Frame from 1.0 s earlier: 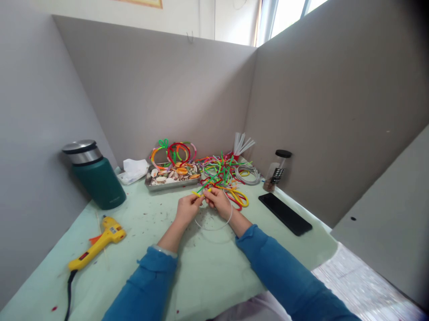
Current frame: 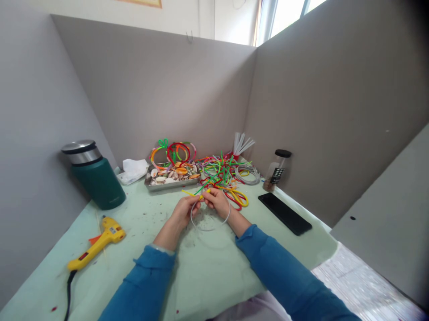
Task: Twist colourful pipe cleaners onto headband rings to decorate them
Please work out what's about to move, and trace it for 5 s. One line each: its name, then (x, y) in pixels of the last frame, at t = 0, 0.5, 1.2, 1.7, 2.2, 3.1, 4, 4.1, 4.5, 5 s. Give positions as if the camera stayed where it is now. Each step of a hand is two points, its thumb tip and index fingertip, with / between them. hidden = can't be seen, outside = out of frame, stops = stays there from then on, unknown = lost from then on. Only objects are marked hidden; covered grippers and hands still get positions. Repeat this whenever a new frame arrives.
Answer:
yellow pipe cleaner: (196, 195) (196, 193) (198, 190) (203, 194) (203, 195) (203, 203) (203, 203) (203, 203) (203, 203) (200, 195)
left hand: (202, 196)/(203, 202) (201, 193)/(199, 199) (200, 196)/(204, 192) (201, 197)/(204, 196) (201, 197)/(203, 197) (203, 196)/(201, 200) (204, 196)/(202, 204) (204, 197)/(203, 201) stops

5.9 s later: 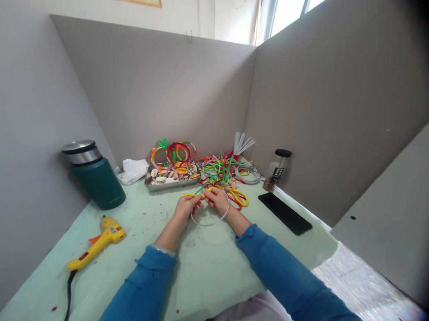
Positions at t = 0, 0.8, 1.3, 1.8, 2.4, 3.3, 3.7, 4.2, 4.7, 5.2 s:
yellow pipe cleaner: (197, 195) (198, 194) (199, 190) (203, 194) (203, 194) (203, 195) (205, 200) (203, 202) (204, 201) (203, 198)

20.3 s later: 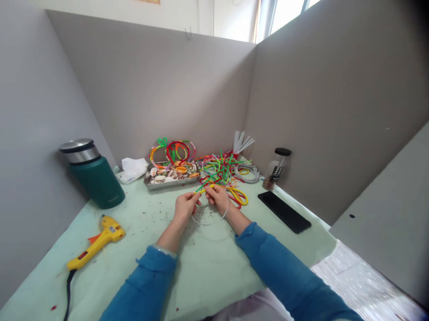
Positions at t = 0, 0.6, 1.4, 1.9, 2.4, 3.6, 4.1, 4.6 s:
left hand: (202, 193)/(201, 200) (203, 194)/(202, 202) (200, 195)/(202, 199) (199, 191)/(195, 193) (201, 196)/(203, 191) (201, 196)/(202, 197) stops

